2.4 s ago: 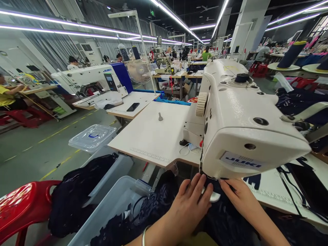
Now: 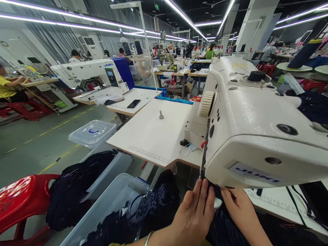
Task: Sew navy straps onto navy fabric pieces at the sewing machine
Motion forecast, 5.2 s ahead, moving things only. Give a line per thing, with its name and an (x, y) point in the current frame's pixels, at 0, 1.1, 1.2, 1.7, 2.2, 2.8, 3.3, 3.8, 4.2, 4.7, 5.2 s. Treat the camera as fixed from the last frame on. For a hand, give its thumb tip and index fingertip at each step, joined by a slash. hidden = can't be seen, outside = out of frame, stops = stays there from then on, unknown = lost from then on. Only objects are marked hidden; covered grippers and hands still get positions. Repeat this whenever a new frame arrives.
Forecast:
navy lace bra piece: (223, 224) (221, 223) (220, 223) (220, 217) (218, 219) (223, 223) (220, 221) (216, 215) (219, 211) (222, 211) (223, 222)
left hand: (213, 205)/(212, 189) (214, 208)/(209, 188) (213, 208)/(207, 187) (213, 208)/(210, 189) (177, 185)/(181, 187) (209, 217)/(218, 202) (202, 206)/(211, 192) (201, 202)/(209, 190) (191, 197)/(210, 189) (195, 200)/(213, 191) (212, 236)/(216, 196)
right hand: (221, 186)/(214, 187) (219, 187)/(212, 182) (219, 188)/(215, 180) (225, 206)/(221, 203) (248, 218)/(241, 216) (223, 188)/(221, 189) (223, 184)/(221, 185) (228, 179)/(224, 181) (265, 177)/(267, 179) (268, 165)/(270, 173) (284, 179)/(274, 176)

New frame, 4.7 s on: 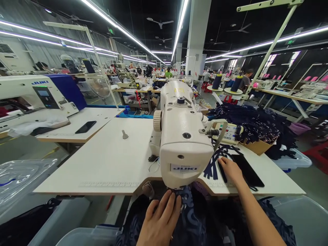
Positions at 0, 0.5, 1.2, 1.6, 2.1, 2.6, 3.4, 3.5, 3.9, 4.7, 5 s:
navy lace bra piece: (189, 215) (190, 225) (190, 228) (192, 229) (191, 227) (191, 226) (196, 216) (197, 216) (197, 215) (193, 214) (195, 217)
navy strap with slider: (222, 172) (219, 170) (199, 185) (192, 190) (190, 191) (190, 192) hidden hidden hidden hidden hidden
left hand: (165, 218)/(180, 199) outside/(181, 203) (173, 222)/(180, 212) (178, 225)/(185, 214) (178, 225)/(186, 210) (183, 218)/(187, 205) (188, 217)/(185, 198) stops
right hand: (217, 159)/(220, 164) (222, 166)/(219, 166) (192, 182)/(194, 186) (186, 190)/(188, 193) (186, 189)/(187, 191) (190, 188)/(189, 190) (185, 185)/(182, 192) (186, 185)/(181, 192) (184, 187)/(181, 189) (179, 182)/(178, 177) (182, 182)/(178, 177)

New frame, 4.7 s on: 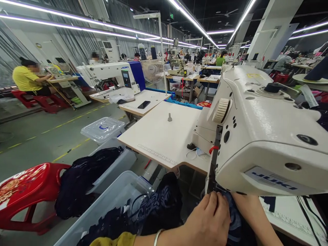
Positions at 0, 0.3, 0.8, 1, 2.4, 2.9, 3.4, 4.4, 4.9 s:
navy lace bra piece: (236, 220) (237, 223) (239, 223) (239, 223) (194, 198) (194, 214) outside outside outside
navy strap with slider: hidden hidden hidden hidden (284, 203) (282, 205) (262, 221) (229, 223) (228, 227)
right hand: (223, 180)/(220, 173) (226, 181)/(220, 174) (229, 180)/(224, 186) (224, 179)/(222, 178) outside outside (272, 225)/(266, 211) (235, 224)/(230, 220) (232, 225)/(224, 223)

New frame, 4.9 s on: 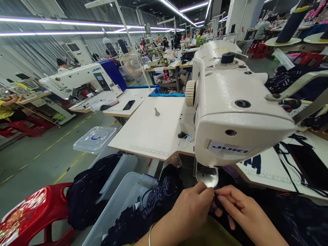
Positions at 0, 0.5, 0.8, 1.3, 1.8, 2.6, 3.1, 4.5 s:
navy lace bra piece: (225, 224) (227, 225) (227, 222) (222, 220) (222, 218) (217, 217) (220, 207) (224, 200)
navy strap with slider: (216, 198) (219, 199) (220, 198) (225, 191) (241, 202) (223, 182) (216, 171) hidden
left hand: (209, 197)/(213, 202) (221, 213)/(222, 217) (221, 206)/(213, 202) (225, 203)/(216, 202) (215, 200)/(217, 203) (213, 197)/(207, 193) (206, 195)/(215, 187) (210, 184)/(211, 171)
right hand: (219, 196)/(213, 195) (225, 187)/(219, 189) (224, 193)/(223, 189) (226, 200)/(219, 193) (227, 200)/(230, 206) (217, 187)/(214, 187) (213, 171)/(214, 163) (218, 155)/(208, 155)

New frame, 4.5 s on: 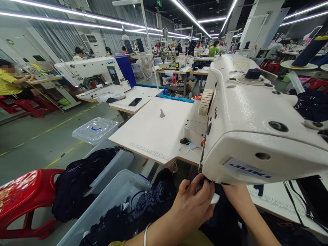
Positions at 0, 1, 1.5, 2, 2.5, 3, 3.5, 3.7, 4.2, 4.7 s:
navy lace bra piece: (224, 220) (213, 204) (219, 207) (214, 223) (221, 223) (220, 221) (211, 227) (209, 232) (215, 219) (217, 216)
left hand: (211, 199)/(213, 185) (213, 196)/(212, 183) (214, 197)/(215, 184) (171, 198)/(174, 204) (205, 218)/(207, 211) (213, 220)/(209, 213) outside/(213, 209) (214, 227)/(204, 219) (205, 200)/(218, 195) (204, 195)/(212, 186)

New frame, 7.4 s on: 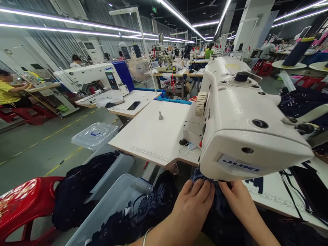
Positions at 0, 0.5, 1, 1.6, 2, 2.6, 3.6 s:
navy lace bra piece: (218, 212) (217, 211) (216, 201) (231, 209) (230, 230) (210, 212) (202, 216)
navy strap with slider: hidden hidden hidden hidden hidden (274, 170) (261, 190)
left hand: (210, 199)/(213, 185) (210, 199)/(214, 185) (199, 192)/(210, 183) (219, 211)/(218, 190) (236, 238)/(227, 241) (208, 184)/(207, 183) (208, 197)/(213, 192)
right hand: (219, 178)/(221, 184) (219, 178)/(219, 184) (227, 173)/(217, 172) (257, 210)/(249, 216) (260, 198)/(254, 209) (260, 177)/(263, 182) (237, 178)/(231, 175)

